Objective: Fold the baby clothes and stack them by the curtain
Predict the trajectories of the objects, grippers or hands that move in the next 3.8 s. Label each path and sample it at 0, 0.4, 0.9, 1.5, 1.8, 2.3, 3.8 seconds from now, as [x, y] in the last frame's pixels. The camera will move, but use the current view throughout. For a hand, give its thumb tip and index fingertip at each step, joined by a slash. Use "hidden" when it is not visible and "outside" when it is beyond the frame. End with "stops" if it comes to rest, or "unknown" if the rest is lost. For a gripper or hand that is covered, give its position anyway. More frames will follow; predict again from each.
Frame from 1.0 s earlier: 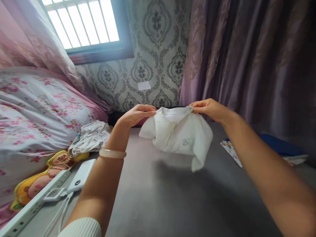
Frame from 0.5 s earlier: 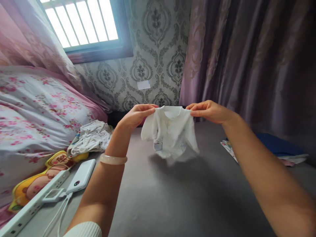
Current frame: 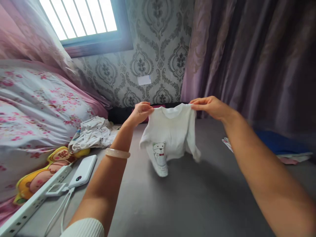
white baby shirt with bear print: [171, 134] [176, 129] [174, 124] [173, 128] [173, 124] [173, 132] [173, 165]
left hand: [156, 110]/[155, 112] [155, 104]/[153, 106] [152, 103]/[152, 104] [155, 105]/[154, 107] [154, 103]/[154, 105] [150, 108]/[150, 107] [154, 139]/[156, 138]
right hand: [191, 108]/[191, 109] [190, 106]/[191, 106] [192, 101]/[193, 102] [191, 102]/[191, 103] [188, 99]/[189, 102] [193, 102]/[192, 104] [180, 138]/[182, 138]

